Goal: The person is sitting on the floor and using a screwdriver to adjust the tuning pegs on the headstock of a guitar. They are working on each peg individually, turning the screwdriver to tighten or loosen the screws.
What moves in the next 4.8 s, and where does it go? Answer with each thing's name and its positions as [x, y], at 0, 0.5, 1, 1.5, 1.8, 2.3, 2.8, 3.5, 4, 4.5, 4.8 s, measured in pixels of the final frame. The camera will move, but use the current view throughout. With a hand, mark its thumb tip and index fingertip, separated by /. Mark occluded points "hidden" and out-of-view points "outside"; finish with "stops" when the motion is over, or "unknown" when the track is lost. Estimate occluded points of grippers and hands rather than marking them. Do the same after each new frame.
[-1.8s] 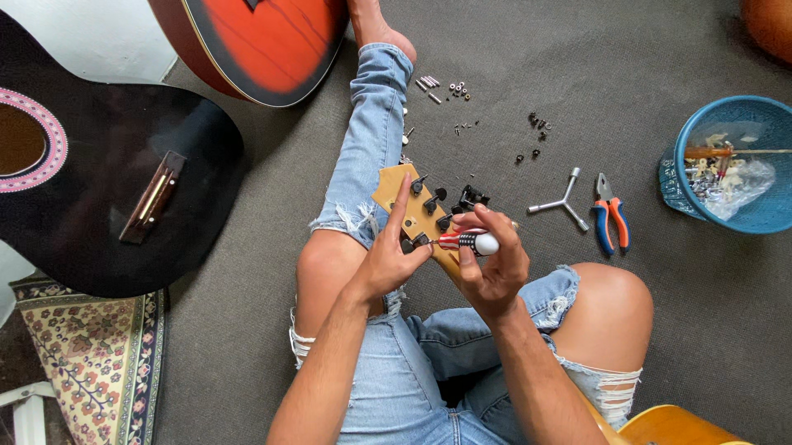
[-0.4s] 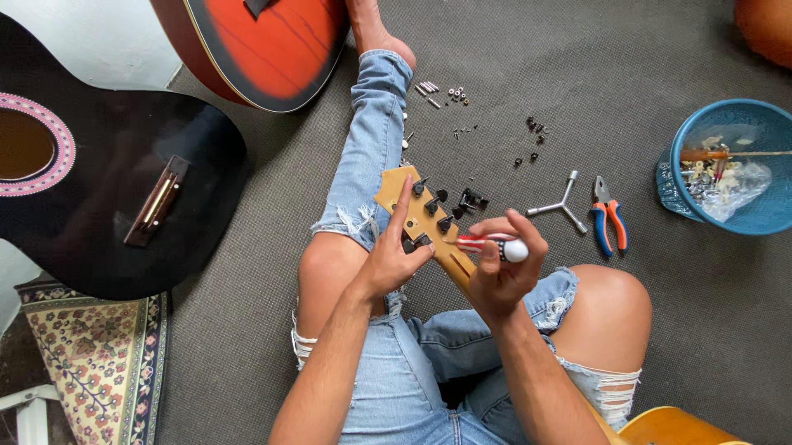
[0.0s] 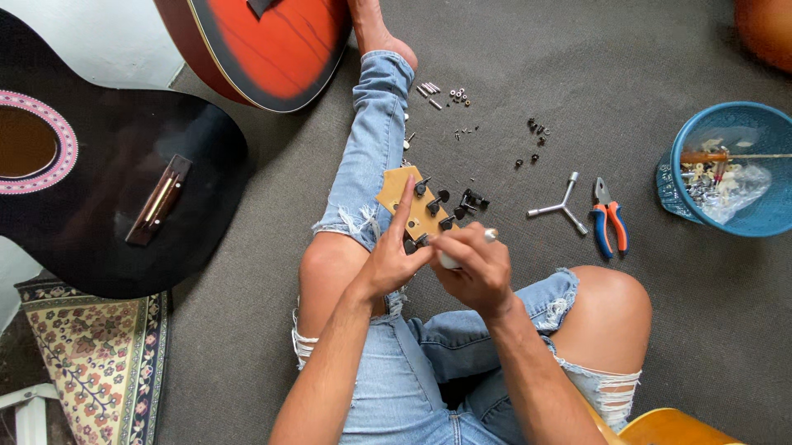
stars-and-stripes screwdriver: [448, 257] [437, 255] [443, 249] [453, 249] [452, 250] [455, 245] [454, 245] [472, 235] [519, 229] [562, 225] [563, 225]
left hand: [435, 249]/[413, 173] [414, 251]/[413, 175] [419, 227]/[417, 175] [423, 227]/[415, 173] [423, 229]/[414, 173] stops
right hand: [430, 243]/[424, 240] [421, 247]/[417, 245] [426, 242]/[426, 239] [429, 245]/[428, 240] [431, 248]/[427, 242] [436, 245]/[430, 239] [433, 240]/[432, 237] [451, 225]/[450, 221] [501, 212]/[497, 214] [620, 208]/[589, 205] [622, 207]/[589, 206]

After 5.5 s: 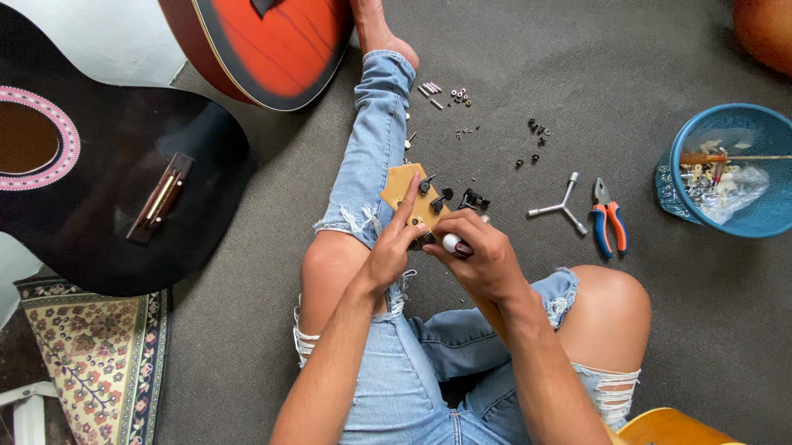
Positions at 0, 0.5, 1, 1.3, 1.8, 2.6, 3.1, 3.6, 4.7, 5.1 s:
stars-and-stripes screwdriver: [455, 245] [452, 249] [451, 248] [451, 249] [451, 248] [464, 244] [503, 221] [515, 213] [510, 218] [509, 213]
black tuning peg: [423, 240] [421, 245] [421, 242] [422, 242] [420, 240] [425, 229] [472, 197] [480, 202] stops
left hand: [423, 223]/[417, 170] [424, 225]/[418, 171] [421, 226]/[419, 171] [422, 226]/[418, 171] [419, 223]/[418, 171] [412, 208]/[417, 172] [429, 220]/[420, 171] [419, 222]/[393, 168] [414, 227]/[396, 177] [414, 226]/[400, 175]
right hand: [425, 244]/[432, 232] [428, 245]/[427, 239] [426, 245]/[423, 236] [427, 245]/[425, 236] [425, 244]/[428, 239] [434, 233]/[439, 234] [471, 202]/[482, 206] [489, 196]/[495, 199] [488, 205]/[495, 210] [485, 199]/[490, 202]

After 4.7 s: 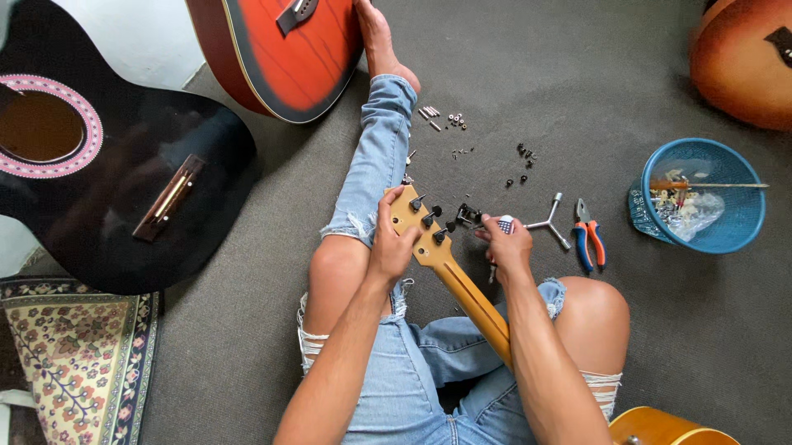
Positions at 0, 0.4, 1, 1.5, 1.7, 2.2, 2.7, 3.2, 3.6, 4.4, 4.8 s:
stars-and-stripes screwdriver: [502, 230] [502, 224] [504, 220] [514, 214] [510, 221] [520, 185] [497, 206] [493, 206] [471, 209] [471, 210] [468, 204]
yellow wooden acoustic guitar: [420, 227] [424, 226] [429, 228] stops
left hand: [419, 232]/[403, 186] [420, 231]/[407, 184] [422, 211]/[418, 192] [429, 209]/[427, 191] [427, 211]/[423, 194] [428, 205]/[426, 189] [429, 204]/[421, 186] [436, 204]/[431, 199] [427, 211]/[424, 205] stops
right hand: [482, 217]/[488, 222] [482, 210]/[485, 213] [486, 207]/[489, 211] [502, 199]/[504, 201] [515, 195]/[511, 193] [568, 174]/[547, 156] [515, 211]/[518, 189] [500, 211]/[506, 189] [474, 219]/[485, 194] [458, 219]/[490, 185] [456, 217]/[486, 191]

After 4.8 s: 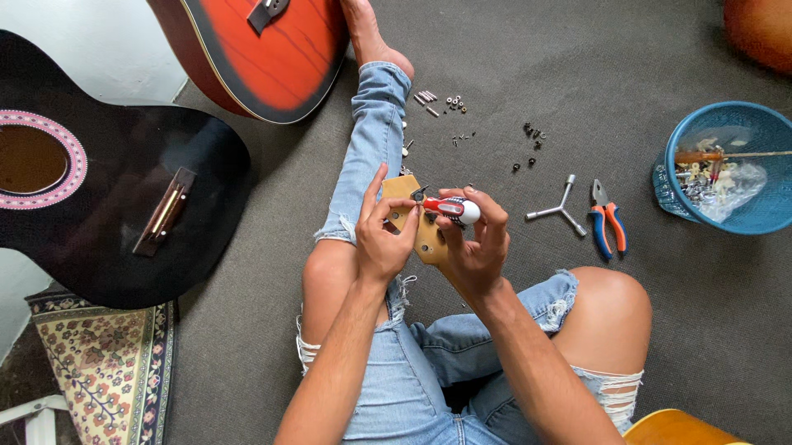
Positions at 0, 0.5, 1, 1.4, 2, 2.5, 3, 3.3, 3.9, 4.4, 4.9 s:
stars-and-stripes screwdriver: [450, 208] [452, 206] [444, 213] [432, 213] [423, 203] [436, 205] [431, 205] [426, 203] [434, 204] [450, 199] [451, 199]
right hand: [438, 222]/[470, 192] [446, 221]/[472, 187] [429, 226]/[455, 188] [416, 224]/[441, 185] [406, 213]/[438, 177] [423, 220]/[458, 181] [417, 221]/[453, 179] [409, 217]/[444, 176] [423, 220]/[458, 181] [443, 214]/[482, 174] [446, 212]/[488, 175]

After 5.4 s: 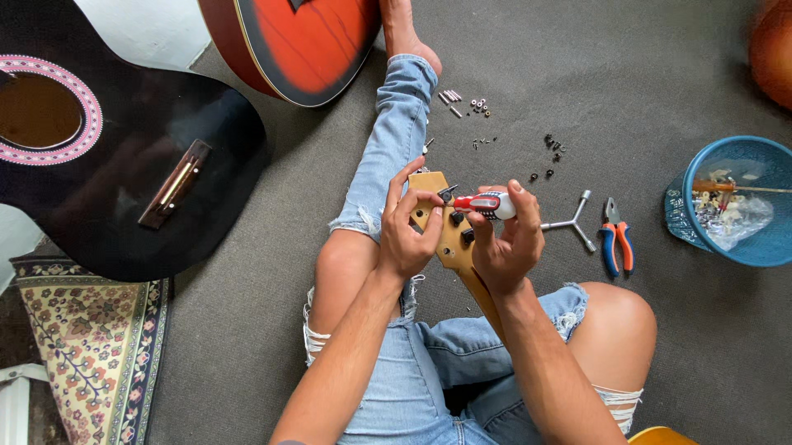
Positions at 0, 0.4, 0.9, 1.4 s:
stars-and-stripes screwdriver: [485, 204] [478, 208] [472, 209] [465, 203]
right hand: [474, 217]/[518, 184] [465, 222]/[507, 190] [451, 218]/[493, 189] [449, 209]/[477, 188]

